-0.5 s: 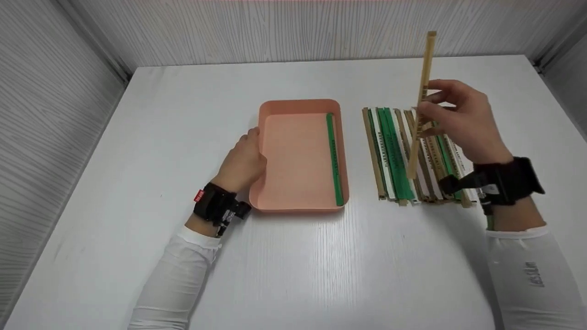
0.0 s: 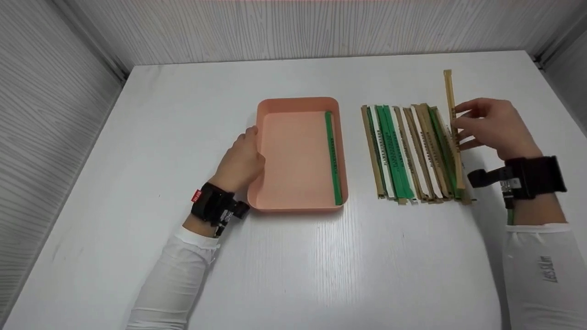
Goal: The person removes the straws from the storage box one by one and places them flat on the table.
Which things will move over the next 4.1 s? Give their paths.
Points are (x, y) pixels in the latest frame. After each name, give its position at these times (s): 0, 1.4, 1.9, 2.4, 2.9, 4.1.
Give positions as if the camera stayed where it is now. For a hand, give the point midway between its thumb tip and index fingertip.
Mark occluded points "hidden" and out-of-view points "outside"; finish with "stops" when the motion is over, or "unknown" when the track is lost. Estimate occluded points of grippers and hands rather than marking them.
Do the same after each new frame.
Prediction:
brown paper-wrapped straw: (454, 130) (446, 156) (447, 155) hidden hidden hidden
right hand: (445, 112) (429, 134) (425, 124) (357, 113) (318, 132) unknown

